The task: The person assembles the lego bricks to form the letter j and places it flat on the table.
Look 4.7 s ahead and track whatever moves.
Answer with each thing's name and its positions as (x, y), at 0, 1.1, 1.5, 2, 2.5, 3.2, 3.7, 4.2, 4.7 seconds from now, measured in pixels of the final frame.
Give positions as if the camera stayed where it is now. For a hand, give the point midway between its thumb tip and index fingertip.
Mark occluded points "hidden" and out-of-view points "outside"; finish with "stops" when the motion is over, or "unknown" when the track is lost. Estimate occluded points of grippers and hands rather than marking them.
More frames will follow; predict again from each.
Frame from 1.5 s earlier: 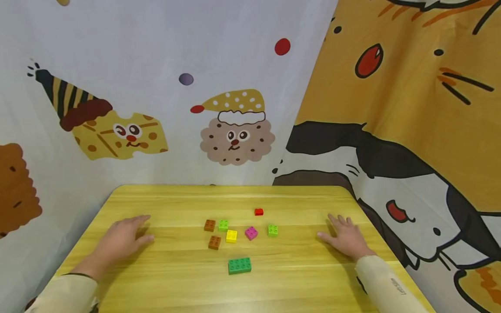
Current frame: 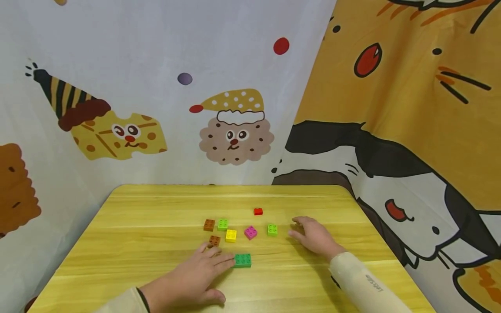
lime green square brick: (272, 230) (273, 230) (273, 231) (268, 234) (255, 244) (253, 244) (251, 249) stops
left hand: (232, 282) (232, 274) (232, 275) (233, 275) (232, 275) (232, 275) (232, 275) (232, 275) (214, 248)
right hand: (293, 227) (275, 234) (275, 235) (269, 236) (256, 246) (253, 245) (250, 250) stops

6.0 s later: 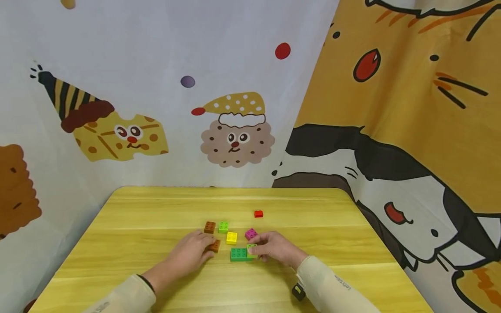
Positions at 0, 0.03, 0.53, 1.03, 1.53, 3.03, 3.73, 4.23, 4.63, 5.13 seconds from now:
brown square brick: (214, 246) (214, 246) (213, 246) (213, 246) (213, 245) (231, 250) stops
left hand: (216, 249) (216, 249) (215, 251) (216, 250) (218, 247) (236, 253) stops
right hand: (250, 249) (250, 249) (250, 250) (249, 249) (249, 249) (249, 249) (249, 249) (249, 247) (258, 237) (254, 236)

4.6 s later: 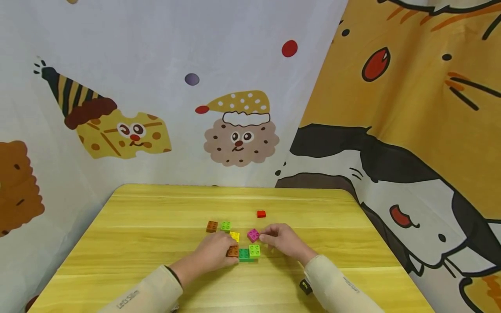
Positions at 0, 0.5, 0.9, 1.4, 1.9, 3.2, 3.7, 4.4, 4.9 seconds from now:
magenta square brick: (254, 235) (253, 235) (253, 236) (255, 237) (256, 237) (257, 241) (256, 243) stops
right hand: (261, 238) (257, 237) (255, 239) (258, 240) (259, 240) (258, 245) (255, 247) stops

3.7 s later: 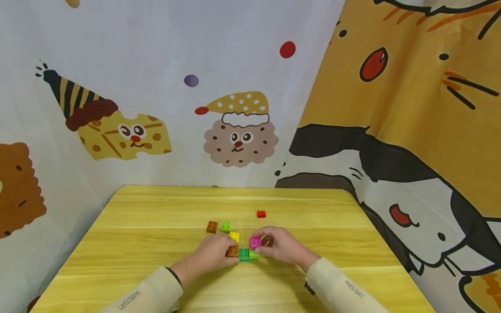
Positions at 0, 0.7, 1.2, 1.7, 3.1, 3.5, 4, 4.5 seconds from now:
yellow square brick: (235, 237) (235, 237) (235, 237) (235, 237) (235, 237) (235, 237) (235, 235) (245, 226)
left hand: (238, 257) (238, 259) (238, 260) (238, 260) (238, 256) (237, 245) (237, 240) (248, 230)

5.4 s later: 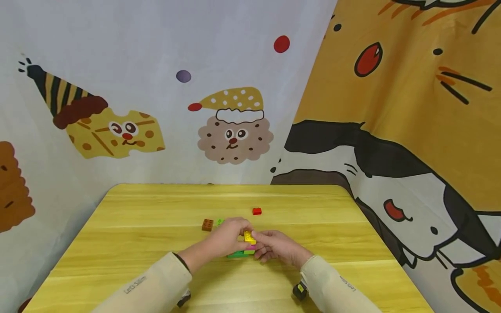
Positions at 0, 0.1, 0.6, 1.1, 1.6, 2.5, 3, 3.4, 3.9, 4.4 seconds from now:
lime green square brick: (221, 222) (221, 222) (221, 222) (221, 222) (221, 222) (222, 225) (232, 219) (245, 228) (250, 233) (250, 235)
left hand: (254, 242) (254, 243) (253, 247) (253, 247) (253, 246) (225, 231) (234, 222) (250, 232) (254, 236) (255, 238)

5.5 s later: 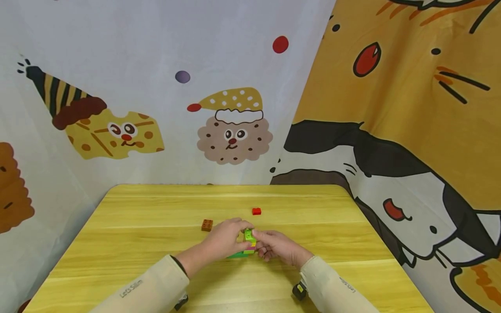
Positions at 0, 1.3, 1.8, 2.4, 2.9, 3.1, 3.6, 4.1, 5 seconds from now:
long dark green brick: (238, 255) (237, 251) (237, 250) (230, 243) (220, 233) (220, 234) (219, 234) (218, 233) (223, 244)
lime green square brick: (249, 252) (248, 252) (247, 251) (240, 245) (230, 234) (230, 234) (229, 233) (229, 233) (234, 240)
brown square brick: hidden (226, 248) (225, 247) (220, 239) (210, 232) hidden hidden hidden (212, 236)
magenta square brick: (251, 249) (249, 248) (247, 248) (240, 241) (230, 230) (230, 230) (229, 229) (229, 229) (233, 234)
yellow square brick: (252, 244) (250, 245) (247, 243) (240, 237) (230, 226) (229, 226) (229, 226) (228, 225) (233, 227)
lime green square brick: (250, 236) (250, 236) (249, 235) (242, 229) (233, 219) stops
brown square brick: (207, 225) hidden (207, 225) (206, 221) (227, 210) (230, 215) (231, 213) (230, 212) (235, 212)
left hand: (254, 239) (238, 220) (208, 225) (208, 222) (228, 213) (231, 218) (232, 216) (233, 215) (219, 236)
right hand: (255, 240) (253, 231) (248, 238) (240, 232) (234, 214) (233, 215) (231, 217) (231, 218) (236, 216)

